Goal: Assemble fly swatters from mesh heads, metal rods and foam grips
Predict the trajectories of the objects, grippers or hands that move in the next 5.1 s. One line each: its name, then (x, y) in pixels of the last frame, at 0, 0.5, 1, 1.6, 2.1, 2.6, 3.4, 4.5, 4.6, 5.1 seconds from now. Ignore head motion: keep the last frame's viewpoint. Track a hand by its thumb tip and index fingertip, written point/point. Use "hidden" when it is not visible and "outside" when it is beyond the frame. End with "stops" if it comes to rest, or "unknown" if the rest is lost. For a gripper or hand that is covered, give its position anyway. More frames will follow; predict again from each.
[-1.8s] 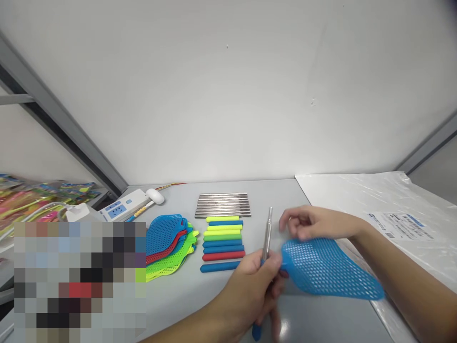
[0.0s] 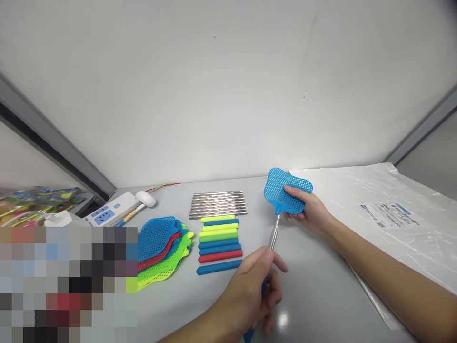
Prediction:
telescopic metal rod with blue foam grip: (269, 255) (269, 258) (269, 253) (260, 249) (277, 226) (279, 228) (278, 246) (259, 256) (261, 255) (299, 240)
blue mesh swatter head: (287, 191) (288, 193) (290, 192) (285, 186) (303, 169) (301, 169) (352, 164) (374, 226) (364, 223) (342, 176)
left hand: (271, 251)/(286, 270) (271, 250)/(286, 267) (271, 246)/(284, 269) (266, 236)/(275, 256) (266, 246)/(277, 270) (270, 249)/(270, 282) (242, 230)/(268, 246) (198, 205)/(235, 230) (204, 208)/(240, 233) (283, 270)/(285, 299)
right hand: (284, 187)/(291, 202) (285, 187)/(288, 198) (285, 191)/(287, 200) (273, 202)/(276, 214) (289, 181)/(285, 197) (290, 180)/(284, 197) (309, 177)/(332, 210) (313, 212)/(314, 253) (311, 210)/(316, 249) (309, 186)/(328, 207)

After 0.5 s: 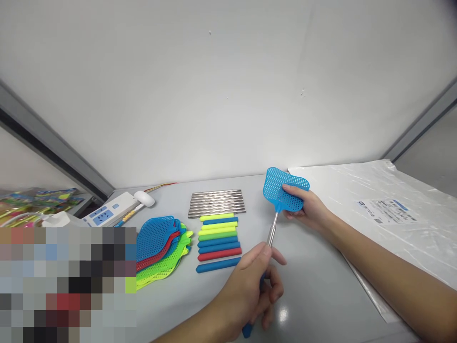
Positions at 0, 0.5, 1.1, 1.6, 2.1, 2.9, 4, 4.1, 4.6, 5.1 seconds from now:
telescopic metal rod with blue foam grip: (268, 255) (267, 250) (259, 247) (275, 224) (277, 226) (276, 243) (257, 253) (259, 252) (297, 237) (283, 230)
blue mesh swatter head: (286, 191) (287, 189) (282, 183) (300, 167) (299, 166) (348, 160) (369, 221) (360, 219) (338, 173) (291, 170)
left hand: (269, 247)/(284, 263) (269, 243)/(282, 265) (264, 234)/(273, 253) (264, 243)/(275, 267) (268, 246)/(268, 278) (240, 227)/(266, 243) (195, 204)/(233, 228) (201, 206)/(238, 230) (281, 266)/(283, 295) (282, 278)/(280, 310)
right hand: (282, 185)/(286, 196) (283, 189)/(285, 198) (271, 200)/(274, 211) (287, 178)/(283, 194) (287, 177)/(282, 195) (306, 174)/(329, 207) (310, 209)/(311, 249) (308, 207)/(313, 245) (306, 184)/(326, 204) (277, 179)/(295, 193)

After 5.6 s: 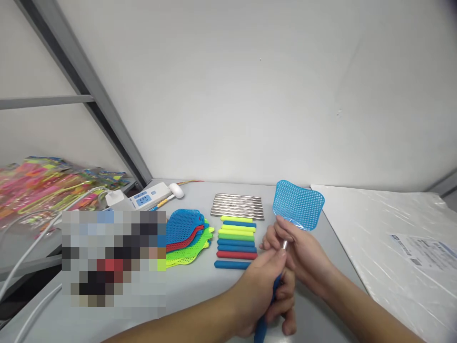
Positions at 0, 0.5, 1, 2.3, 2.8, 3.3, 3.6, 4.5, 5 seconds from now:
telescopic metal rod with blue foam grip: (279, 271) (316, 296) (266, 257) (277, 278) (266, 275) (264, 280) (260, 281) (257, 272) (272, 263)
blue mesh swatter head: (298, 205) (382, 186) (308, 203) (301, 208) (295, 210) (301, 209) (303, 208) (296, 201) (318, 187)
left hand: (286, 247)/(290, 267) (316, 293)/(309, 325) (279, 237)/(280, 264) (284, 248)/(293, 270) (280, 236)/(287, 256) (283, 239)/(282, 260) (283, 237)/(282, 258) (275, 229)/(280, 250) (281, 237)/(280, 258)
right hand: (280, 216)/(292, 243) (343, 182)/(358, 201) (302, 204)/(271, 199) (287, 217)/(264, 206) (299, 208)/(287, 213) (298, 211)/(298, 226) (299, 211)/(302, 231) (278, 220)/(287, 242) (300, 204)/(294, 213)

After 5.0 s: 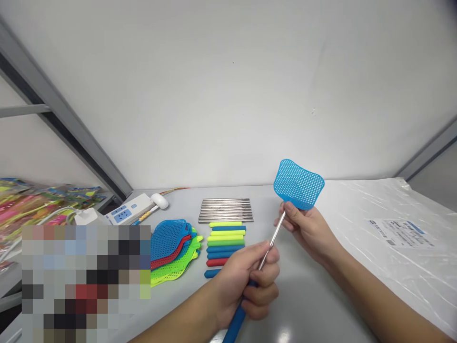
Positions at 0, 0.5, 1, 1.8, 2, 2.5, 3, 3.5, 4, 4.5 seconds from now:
telescopic metal rod with blue foam grip: (260, 268) (260, 263) (265, 263) (274, 242) (274, 234) (313, 224) (301, 213) (299, 217) (287, 219) (326, 235)
blue mesh swatter head: (298, 185) (292, 183) (311, 170) (334, 137) (363, 122) outside outside outside outside outside
left hand: (267, 240)/(268, 262) (266, 235)/(275, 254) (271, 242)/(277, 263) (269, 240)/(274, 262) (267, 235)/(267, 261) (271, 247)/(265, 274) (238, 229)/(228, 246) (213, 234)/(203, 248) unknown
right hand: (283, 204)/(279, 213) (273, 216)/(271, 231) (292, 198)/(285, 208) (288, 203)/(283, 216) (300, 193)/(292, 208) (302, 223)/(293, 236) (325, 202)/(314, 210) (334, 205)/(323, 212) (326, 208)/(313, 216) (349, 222)/(334, 231)

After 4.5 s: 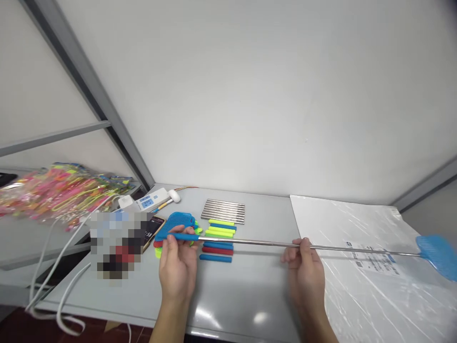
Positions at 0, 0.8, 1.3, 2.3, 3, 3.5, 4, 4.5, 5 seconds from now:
telescopic metal rod with blue foam grip: (283, 245) (210, 253) (191, 246) (191, 244) (183, 244) (193, 243) (208, 251) (270, 259) (272, 258)
blue mesh swatter head: (438, 256) (350, 259) (330, 252) (291, 244) (270, 256) (268, 250) (279, 252) (283, 213) (272, 212)
left hand: (169, 234)/(180, 228) (159, 246)/(169, 242) (126, 242)/(139, 240) (164, 245)/(173, 243) (179, 245)/(189, 242) (188, 241)/(196, 238) (207, 254)/(202, 250) (269, 289)/(269, 288) (266, 289)/(264, 290)
right hand: (306, 239)/(296, 244) (246, 244)/(241, 248) (273, 244)/(267, 248) (270, 241)/(264, 235) (266, 250)/(264, 250) (281, 250)/(280, 253) (293, 252)/(300, 246) (272, 241)/(276, 232) (271, 245)/(278, 230)

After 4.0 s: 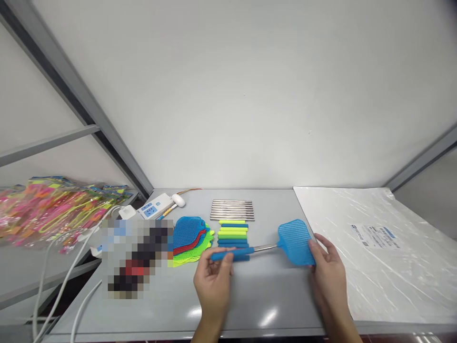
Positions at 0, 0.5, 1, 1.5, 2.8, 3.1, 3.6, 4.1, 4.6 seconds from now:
telescopic metal rod with blue foam grip: (245, 252) (297, 251) (295, 250) (297, 240) (289, 246) stops
blue mesh swatter head: (297, 243) (296, 205) (282, 205) stops
telescopic metal rod: (232, 200) (232, 200) (232, 200) (232, 200) (232, 200) (231, 202) (231, 202) (267, 236) (277, 268)
blue foam grip: (238, 258) (238, 258) (238, 258) (238, 258) (238, 258) (238, 258) (238, 258) (234, 259) (242, 268)
left hand: (230, 255)/(223, 252) (293, 280)/(293, 278) (289, 280)/(288, 281) (282, 269)/(283, 276) (219, 265)/(220, 265) (224, 267)/(222, 266) (222, 264)/(222, 264) (222, 263)/(225, 261) (237, 272)/(242, 271)
right hand: (312, 240)/(315, 234) (291, 233)/(290, 224) (286, 237)/(289, 222) (289, 228)/(288, 217) (240, 201)/(240, 203) (241, 200)/(243, 203) (244, 199)/(243, 199) (284, 234)/(283, 236) (295, 268)/(295, 270)

